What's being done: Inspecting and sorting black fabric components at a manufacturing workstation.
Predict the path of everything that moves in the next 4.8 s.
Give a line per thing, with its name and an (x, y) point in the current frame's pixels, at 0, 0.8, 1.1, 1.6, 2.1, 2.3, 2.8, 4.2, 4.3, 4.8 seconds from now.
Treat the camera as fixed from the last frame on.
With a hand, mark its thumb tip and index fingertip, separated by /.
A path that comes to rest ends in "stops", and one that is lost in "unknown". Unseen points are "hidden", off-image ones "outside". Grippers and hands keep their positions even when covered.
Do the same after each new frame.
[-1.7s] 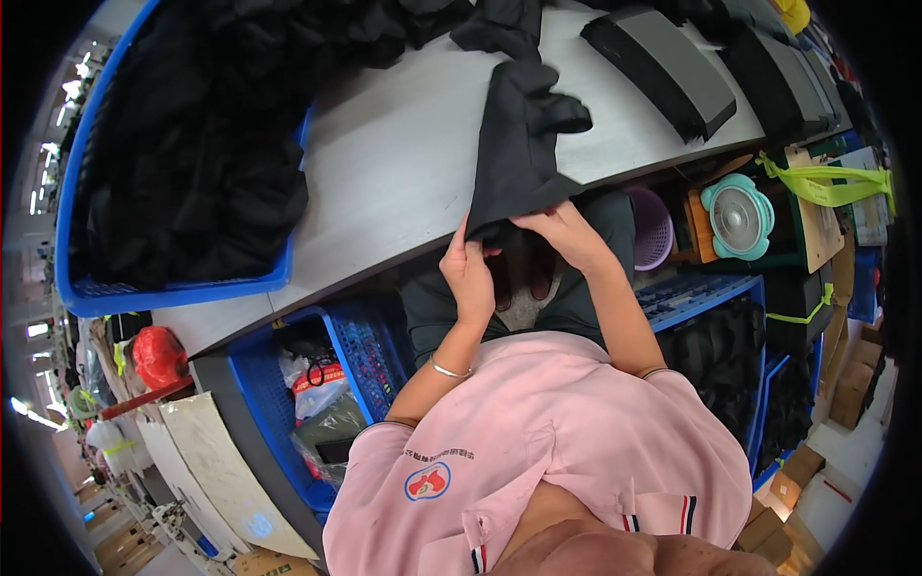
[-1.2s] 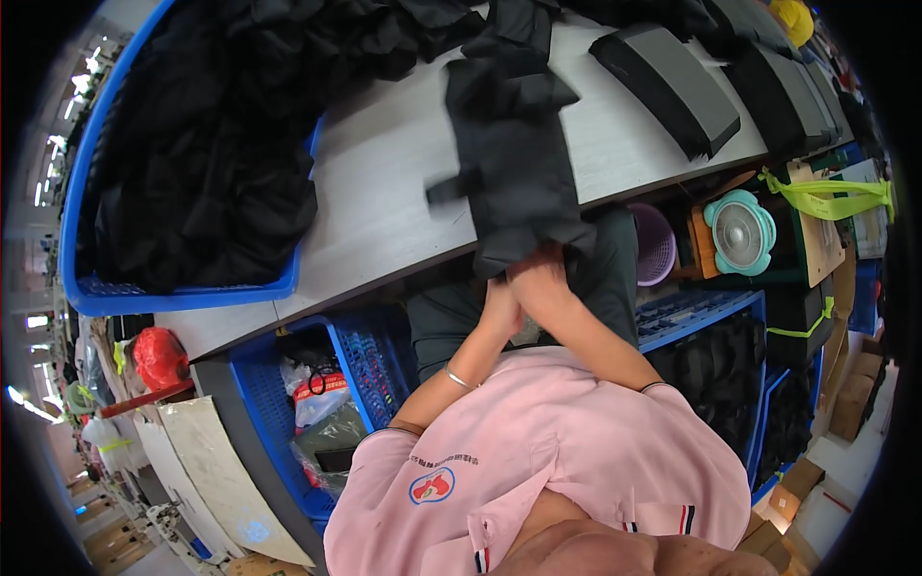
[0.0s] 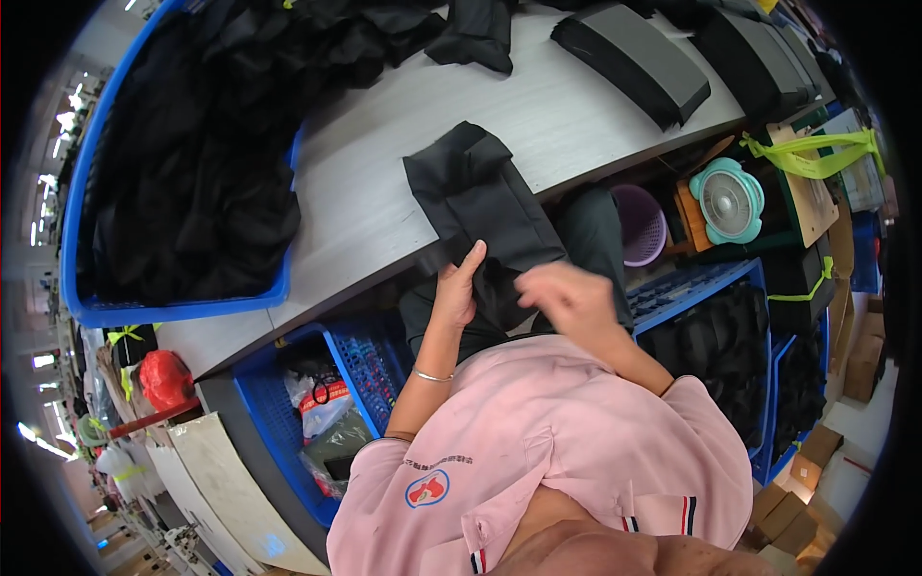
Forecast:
black fabric sleeve with strap loop: (487, 219) (528, 255) (525, 261) (602, 272) (765, 377) hidden hidden hidden hidden hidden
black fabric sleeve with strap loop: (475, 35) (475, 35) (475, 35) (475, 35) (475, 35) (475, 35) (482, 27) (525, 200) (541, 202) (566, 262)
left hand: (482, 244)/(479, 230) (511, 250)/(508, 229) (506, 256)/(500, 234) (565, 271)/(558, 242) (489, 241)/(487, 227) (417, 217)/(414, 205) (412, 214)/(409, 204) (572, 283)/(579, 281) (569, 280)/(573, 267) (518, 193)/(504, 167)
right hand: (539, 286)/(533, 282) (557, 239)/(556, 230) (552, 244)/(559, 234) (642, 286)/(647, 270) (774, 377)/(777, 388) (703, 261)/(707, 254) (481, 71)/(481, 43) (490, 220)/(481, 214) (488, 191)/(480, 182) (517, 203)/(501, 183)

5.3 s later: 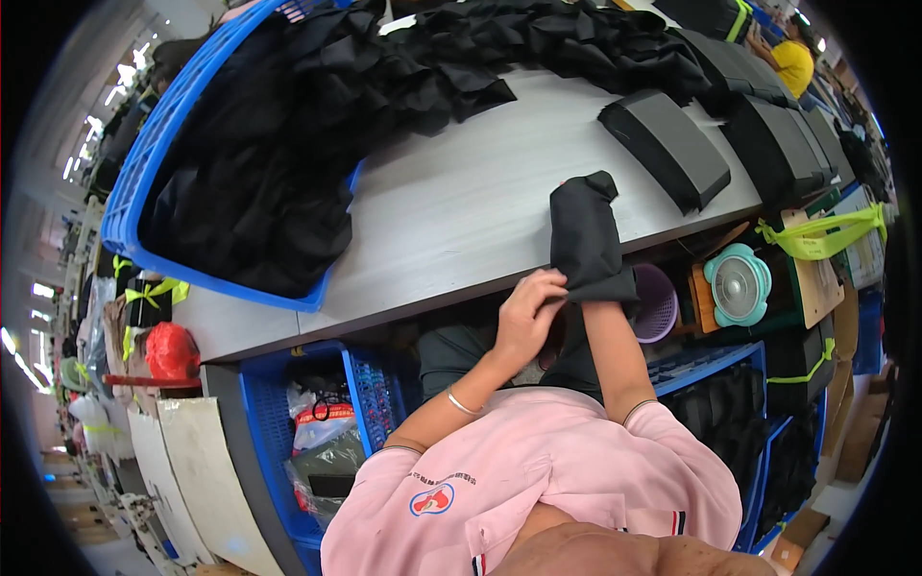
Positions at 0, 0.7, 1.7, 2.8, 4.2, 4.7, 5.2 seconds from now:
black fabric sleeve with strap loop: (589, 239) (484, 270) (501, 323) (515, 289) (544, 203) (545, 193) (535, 183)
left hand: (565, 303)/(561, 291) (455, 194)/(464, 201) (544, 249)/(547, 231) (482, 305)/(508, 293) (511, 213)/(518, 206) (541, 221)/(538, 206) (496, 221)/(477, 189)
right hand: (558, 223)/(556, 210) (546, 309)/(574, 269) (524, 346)/(524, 347) (576, 220)/(568, 211) (554, 236)/(556, 223) (546, 233)/(546, 223) (570, 229)/(584, 210)

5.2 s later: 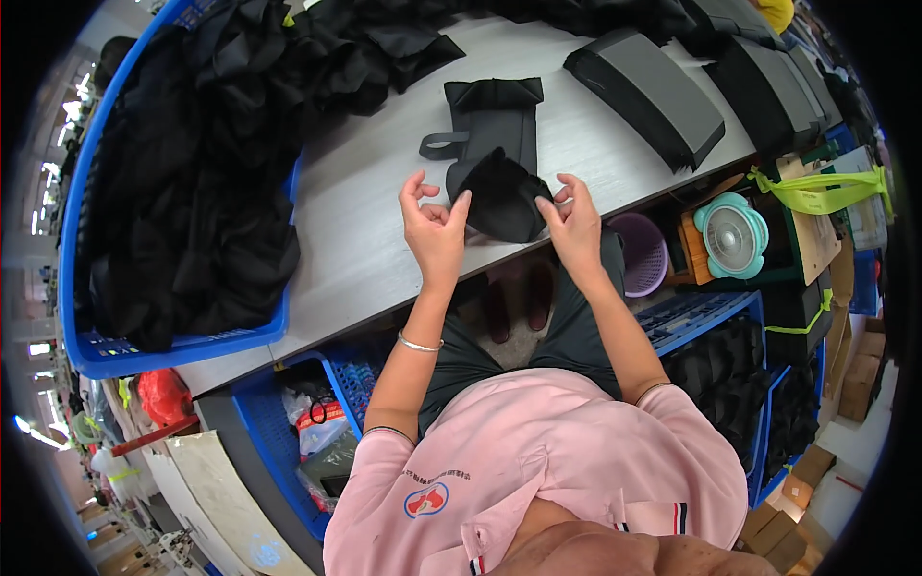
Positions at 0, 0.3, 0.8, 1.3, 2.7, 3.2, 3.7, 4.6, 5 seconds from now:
black fabric sleeve with strap loop: (496, 156) (494, 151) (494, 157) (494, 157) (529, 165) (550, 188) (553, 202) (536, 202) (499, 205)
gray stiffener sheet: (663, 89) (663, 89) (663, 81) (581, 228) hidden (551, 293) (554, 298) hidden hidden
left hand: (455, 207)/(427, 174) (459, 220)/(430, 181) (476, 255)/(457, 234) (564, 273)/(592, 266) (531, 264)/(560, 243) (544, 296)/(512, 244) (525, 288)/(534, 254) (510, 300)/(503, 259) (465, 293)/(460, 261)
right hand: (543, 203)/(558, 179) (571, 181)/(577, 149) (670, 111)/(674, 104) (583, 301)/(587, 291) (537, 238)/(542, 225) (577, 219)/(553, 206) (573, 232)/(552, 218) (551, 219)/(535, 207) (501, 261)/(491, 239)

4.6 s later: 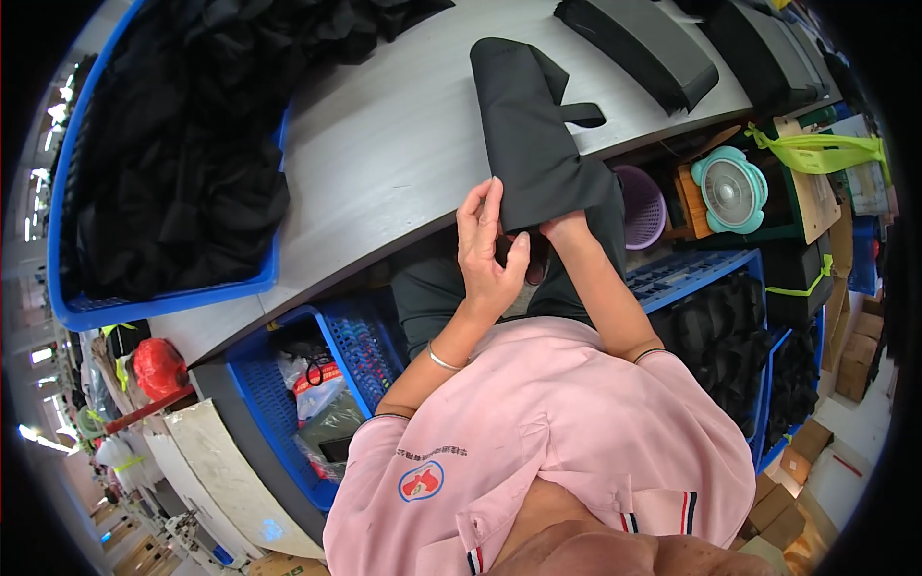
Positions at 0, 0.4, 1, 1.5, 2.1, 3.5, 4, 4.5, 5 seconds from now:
black fabric sleeve with strap loop: (533, 137) (496, 141) (495, 132) (524, 149) (563, 269) hidden hidden hidden hidden
black fabric sleeve with strap loop: hidden hidden hidden hidden hidden hidden hidden (408, 57) (485, 99)
bunch of black fabric pieces: hidden hidden hidden hidden hidden (214, 27) (342, 59) (325, 145) (325, 145)
left hand: (509, 229)/(501, 182) (462, 229)/(456, 197) (506, 224)/(511, 213) (470, 254)/(464, 242) (534, 269)/(542, 253) (264, 7)/(217, 7) (360, 99)/(342, 58) (353, 183)/(368, 174) (478, 184)/(449, 130)
right hand: (549, 155)/(532, 146) (498, 195)/(488, 174) (469, 200)/(477, 177) (494, 236)/(500, 216) (609, 274)/(603, 254) (632, 266)/(641, 250) (544, 188)/(545, 161) (428, 89)/(433, 63) (525, 151)/(529, 164)

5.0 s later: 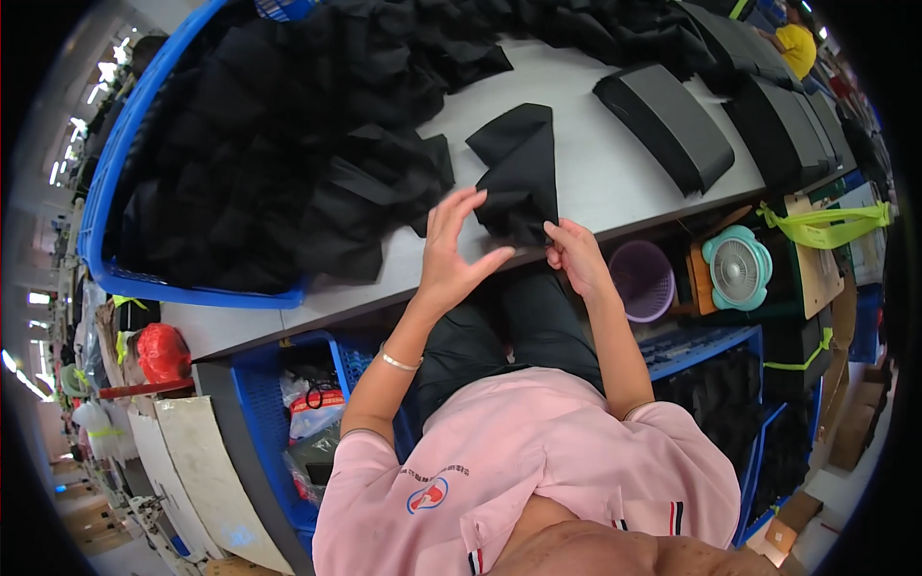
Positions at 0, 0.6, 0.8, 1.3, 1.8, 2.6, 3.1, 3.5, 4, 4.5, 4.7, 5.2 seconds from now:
black fabric sleeve with strap loop: (519, 170) (557, 219) (596, 260) (536, 239) (592, 292) (580, 357) (511, 291) (494, 308) (524, 282) (500, 256) (517, 206) (540, 173)
left hand: (504, 248)/(486, 197) (601, 292)/(620, 280) (611, 364)/(628, 354) (499, 167)/(506, 177) (583, 253)/(579, 248) (559, 315)/(570, 304) (523, 230)/(508, 194) (528, 261)/(506, 212) (516, 288)/(522, 269) (471, 240)/(481, 230) (474, 226)/(482, 217) (495, 179)/(483, 161)
right hand: (548, 223)/(551, 235) (559, 172)/(556, 159) (563, 171)/(552, 163) (529, 293)/(525, 282) (585, 258)/(618, 219) (544, 288)/(545, 273) (552, 305)/(542, 301) (546, 309)/(548, 305) (603, 237)/(599, 223) (575, 284)/(583, 280) (597, 189)/(598, 187) (578, 224)/(566, 214)

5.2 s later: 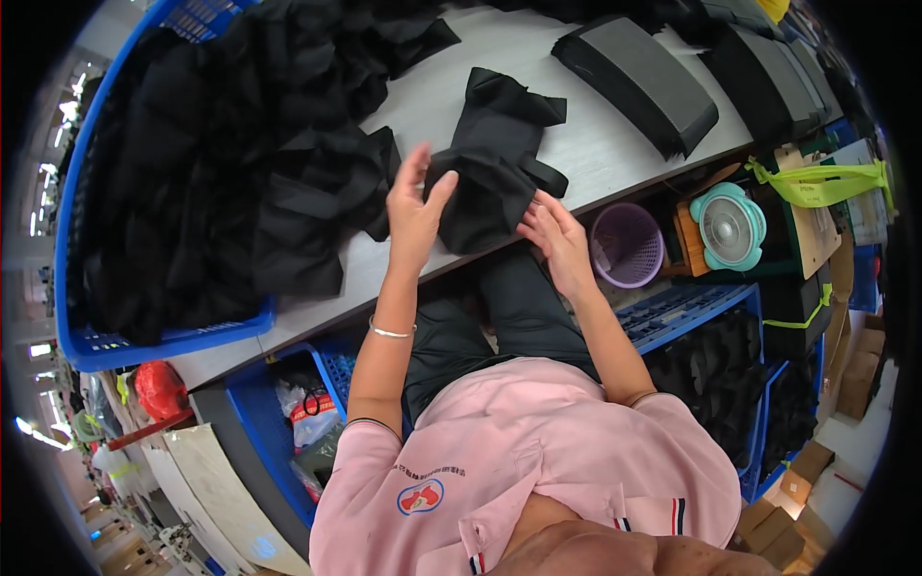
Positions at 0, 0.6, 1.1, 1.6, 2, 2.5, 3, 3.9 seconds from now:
black fabric sleeve with strap loop: (493, 158) (512, 156) (509, 165) (493, 150) (487, 143) (477, 138) stops
gray stiffener sheet: (653, 73) (653, 73) (653, 73) (653, 73) (653, 73) (650, 70) (646, 64) (552, 253)
left hand: (446, 169)/(432, 150) (495, 203)/(494, 183) (493, 224)/(487, 212) (457, 203)/(457, 194) (431, 200)/(426, 181) (534, 244)/(531, 219) (531, 232)/(519, 205) (558, 263)/(569, 247)
right hand: (548, 205)/(534, 193) (580, 186)/(528, 173) (517, 224)/(518, 213) (533, 198)/(542, 194) (538, 177)/(553, 169) (660, 96)/(666, 89) (653, 93)/(658, 92) (584, 297)/(581, 304)

